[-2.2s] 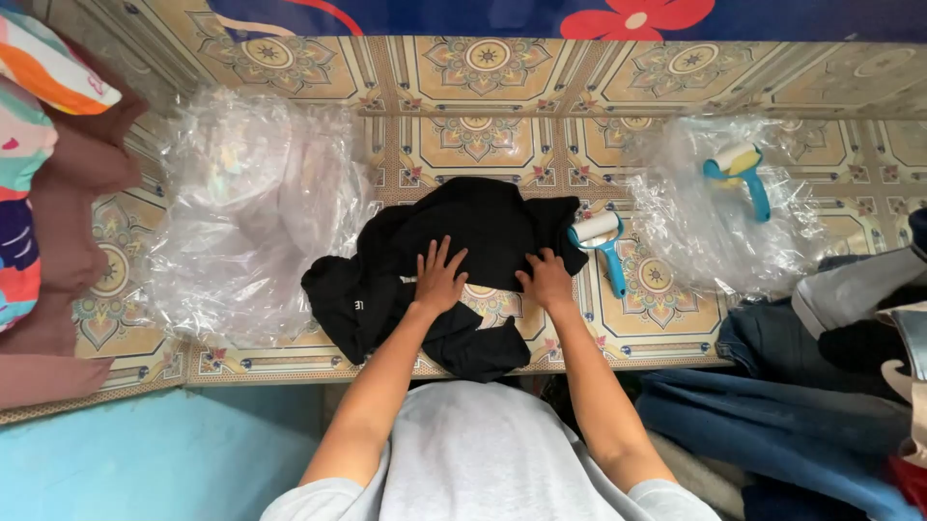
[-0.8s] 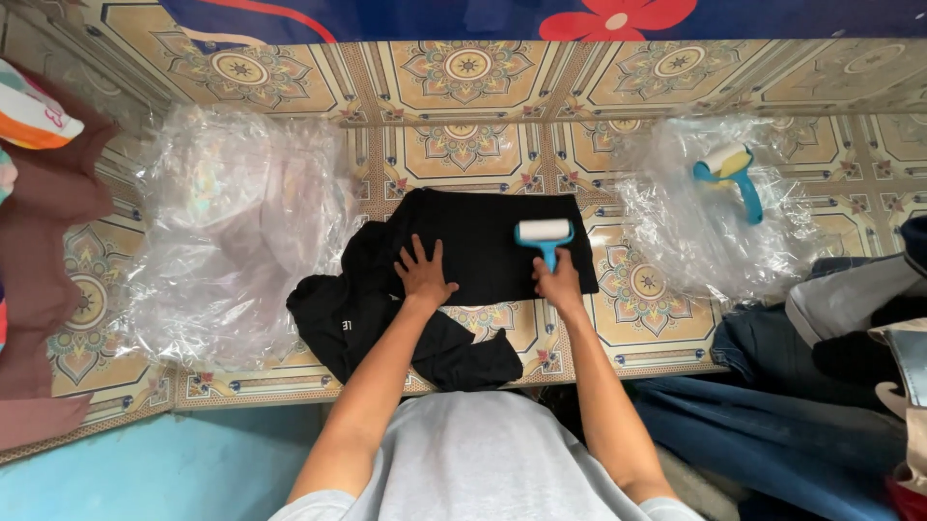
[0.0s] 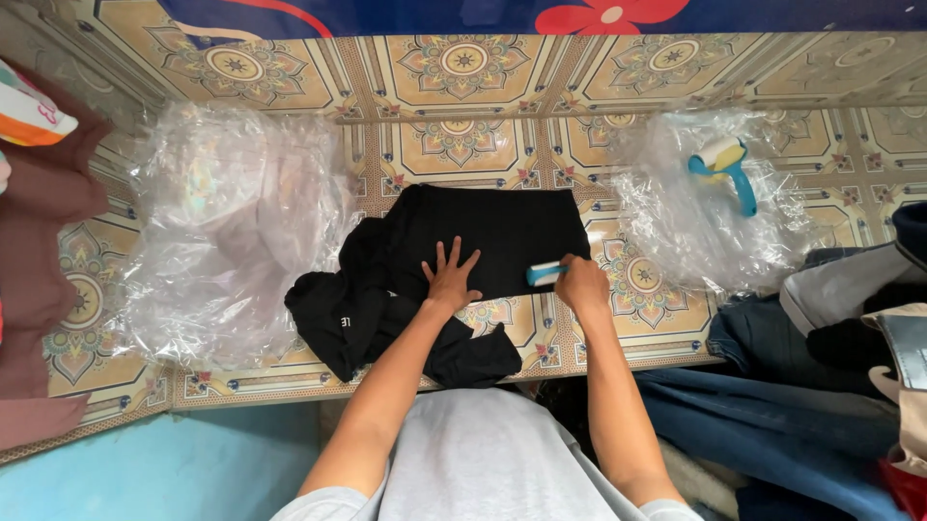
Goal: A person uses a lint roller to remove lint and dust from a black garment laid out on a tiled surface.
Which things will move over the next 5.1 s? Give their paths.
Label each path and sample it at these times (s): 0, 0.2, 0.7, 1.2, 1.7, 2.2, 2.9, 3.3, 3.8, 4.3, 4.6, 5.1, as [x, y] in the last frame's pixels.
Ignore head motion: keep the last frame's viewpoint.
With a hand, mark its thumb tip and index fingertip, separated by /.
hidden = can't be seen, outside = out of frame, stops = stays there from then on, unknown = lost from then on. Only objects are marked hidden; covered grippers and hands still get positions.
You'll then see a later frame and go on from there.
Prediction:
black garment with logo: [435, 260] [435, 260] [435, 260] [435, 260] [435, 260] [435, 260] [435, 260] [435, 260] [435, 260] [428, 262] [458, 267] [465, 265]
blue lint roller with white roll: [552, 274] [544, 208] [560, 212] [529, 267] [498, 248] [480, 203] [454, 204] [444, 226] [459, 282] [467, 221] [523, 223] [526, 226]
left hand: [477, 295]/[477, 254] [478, 294]/[476, 253] [477, 293]/[476, 252] [477, 290]/[474, 249] [478, 290]/[462, 237] [451, 285]/[443, 250] [435, 269]/[432, 249] [426, 269]/[423, 257] [408, 273]/[409, 258] [409, 269]/[401, 242] [421, 254]/[406, 237] [431, 278]/[396, 227]
right hand: [563, 276]/[557, 267] [547, 228]/[547, 211] [564, 227]/[564, 212] [536, 276]/[528, 261] [510, 252]/[505, 243] [484, 220]/[483, 202] [461, 227]/[457, 204] [453, 245]/[445, 225] [470, 282]/[465, 273] [477, 243]/[485, 227] [533, 247]/[541, 232] [535, 247]/[540, 232]

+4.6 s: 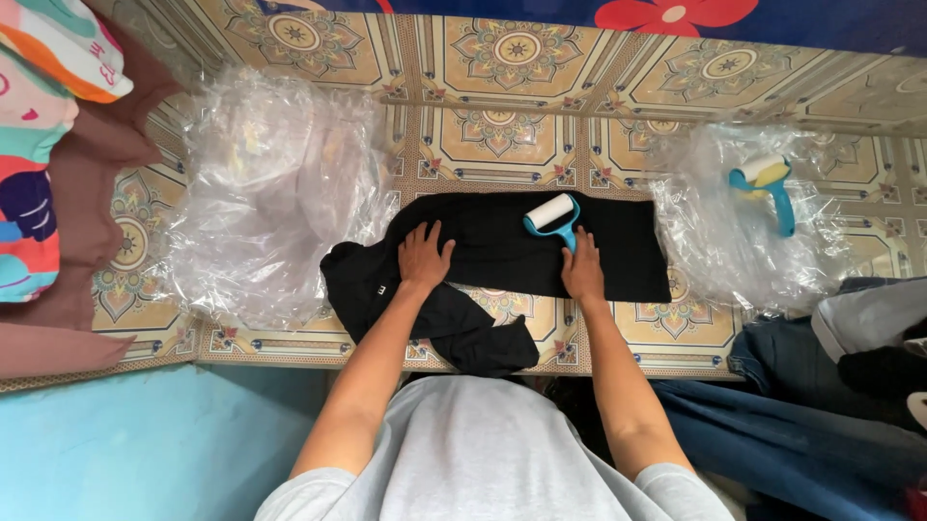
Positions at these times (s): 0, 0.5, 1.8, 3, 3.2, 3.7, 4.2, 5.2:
blue lint roller with white roll: [558, 223] [561, 226] [557, 226] [528, 259] [502, 190] [493, 220] [504, 254] [549, 232]
left hand: [453, 241]/[439, 223] [459, 266]/[431, 211] [459, 264]/[433, 211] [467, 268]/[452, 219] [466, 263]/[453, 219] [441, 263]/[433, 234] [442, 267]/[430, 226] [439, 227]/[441, 235]
right hand: [565, 248]/[575, 234] [567, 248]/[574, 234] [560, 252]/[565, 235] [531, 267]/[527, 253] [505, 216]/[504, 191] [497, 234]/[492, 218] [517, 248]/[508, 241] [565, 251]/[562, 225]

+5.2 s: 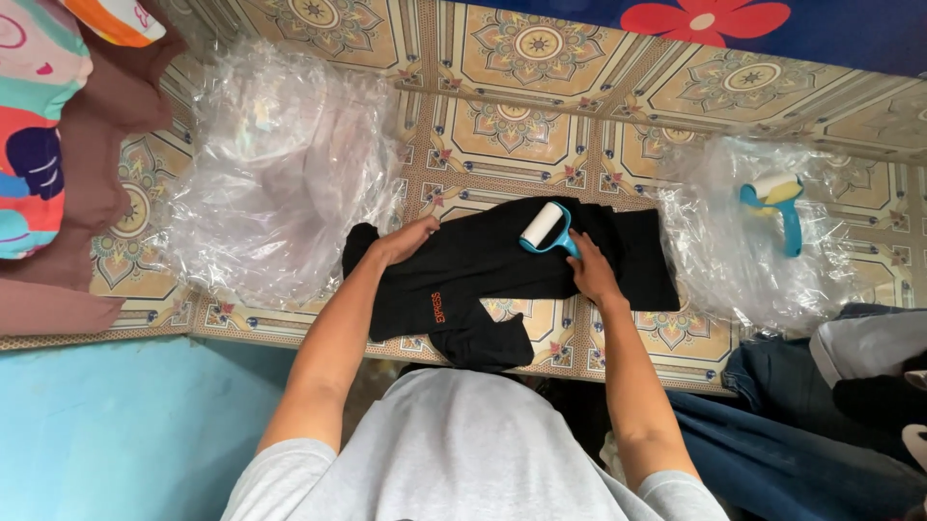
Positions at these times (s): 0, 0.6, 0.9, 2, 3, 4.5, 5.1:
blue lint roller with white roll: [553, 234] [543, 235] [486, 199] [469, 219] [473, 233] [499, 273] [499, 273]
left hand: [444, 220]/[445, 228] [442, 201]/[444, 181] [470, 260]/[458, 221] [395, 210]/[390, 202] [431, 215]/[422, 204] [446, 265]/[435, 243] [414, 272]/[411, 234]
right hand: [567, 255]/[567, 229] [549, 264]/[556, 245] [491, 224]/[497, 209] [476, 234]/[486, 231] [493, 245]/[503, 223] [497, 208]/[493, 204] [516, 180]/[509, 169]

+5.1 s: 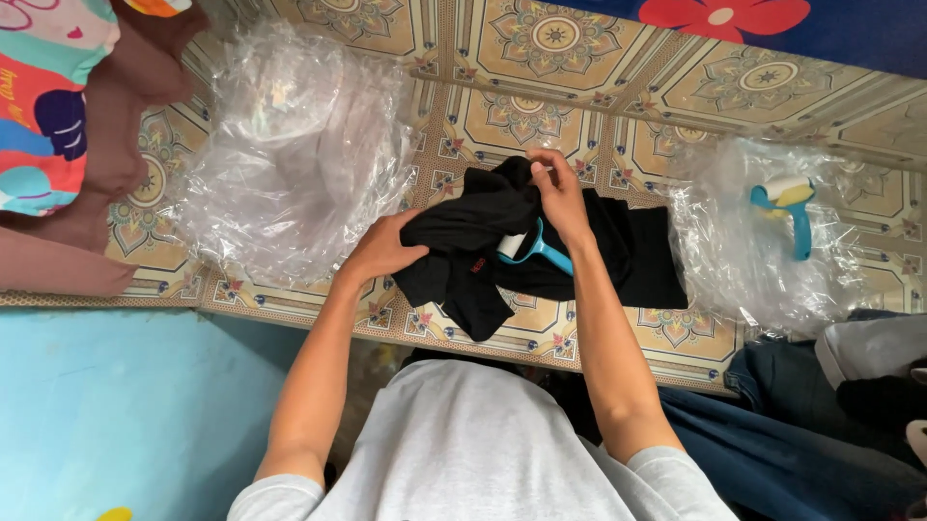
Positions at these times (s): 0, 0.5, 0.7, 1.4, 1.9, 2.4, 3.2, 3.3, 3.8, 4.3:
blue lint roller with white roll: [530, 245] [530, 245] [530, 245] [530, 245] [505, 226] [523, 214] [525, 205] [537, 201] [514, 192] [545, 156]
left hand: [429, 252]/[427, 215] [429, 191]/[417, 162] [408, 194]/[408, 147] [430, 168]/[422, 170] [428, 186]/[406, 180] [376, 209]/[373, 202] [442, 198]/[439, 204] [414, 209]/[409, 217] [439, 204]/[421, 216] [406, 206]/[409, 187]
right hand: [535, 166]/[528, 154] [452, 235]/[459, 197] [485, 207]/[489, 194] [483, 270]/[496, 238] [522, 216]/[535, 197] [525, 224]/[541, 214] [522, 221]/[534, 209] [535, 218]/[544, 211] [518, 218]/[528, 206] [537, 191]/[550, 180]

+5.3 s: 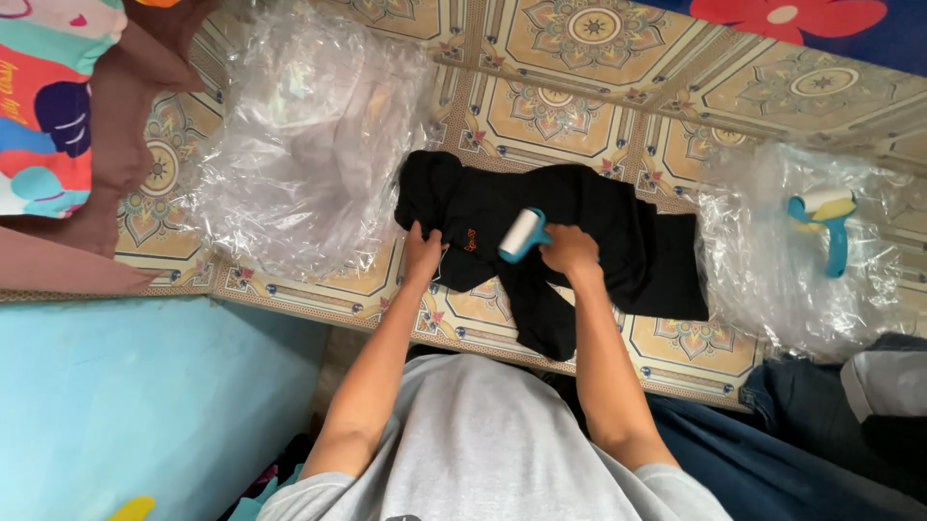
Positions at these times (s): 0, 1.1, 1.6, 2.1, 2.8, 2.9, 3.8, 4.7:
black garment with logo: [536, 234] [537, 227] [573, 246] [561, 234] [534, 235] [541, 241] [532, 256] [530, 237]
blue lint roller with white roll: [530, 236] [580, 212] [542, 202] [628, 166] [634, 179] [615, 177] [649, 225] [701, 198]
left hand: [436, 228]/[414, 219] [458, 237]/[461, 232] [479, 202]/[489, 189] [476, 202]/[487, 179] [457, 162]/[467, 140] [519, 202]/[524, 151] [469, 300]/[458, 276] [457, 183]/[456, 149]
right hand: [546, 248]/[546, 240] [577, 249]/[586, 236] [510, 234]/[533, 222] [595, 191]/[614, 193] [617, 219]/[640, 210] [597, 222]/[622, 211] [619, 292]/[658, 253] [666, 234]/[709, 212]

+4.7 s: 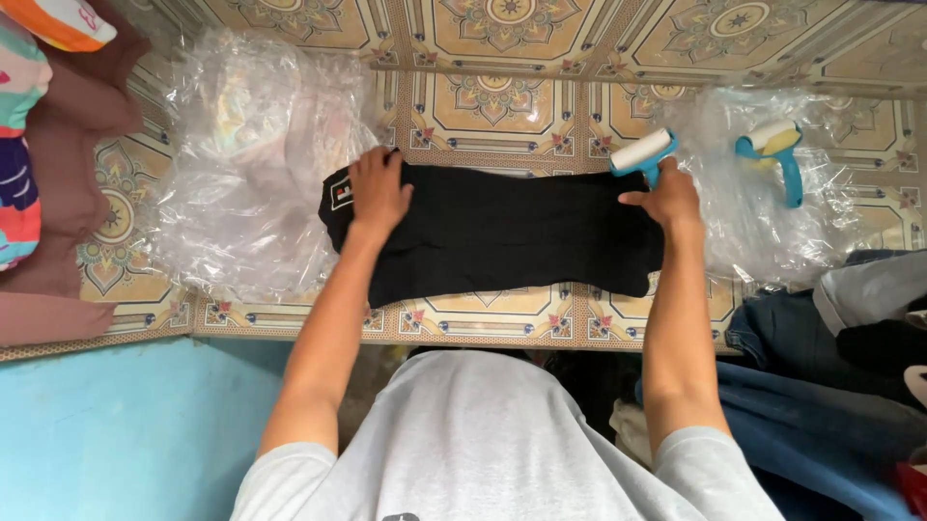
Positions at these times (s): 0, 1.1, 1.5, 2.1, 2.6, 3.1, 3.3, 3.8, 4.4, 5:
blue lint roller with white roll: [647, 159] [584, 230] [590, 202] [601, 199] [560, 263] [496, 198] [533, 257] [492, 195] [544, 186] [548, 266]
left hand: [410, 189]/[402, 157] [510, 267]/[515, 231] [502, 267]/[510, 230] [501, 264]/[507, 229] [484, 255]/[475, 223] [481, 259]/[465, 219] [458, 244]/[452, 219] [458, 243]/[440, 211] [471, 267]/[467, 223] [456, 266]/[446, 216]
right hand: [621, 200]/[658, 171] [580, 245]/[588, 257] [587, 217]/[593, 231] [596, 211]/[607, 224] [567, 269]/[581, 277] [499, 213]/[513, 218] [536, 267]/[550, 276] [492, 213]/[505, 214] [544, 207]/[556, 205] [558, 280]/[571, 275]

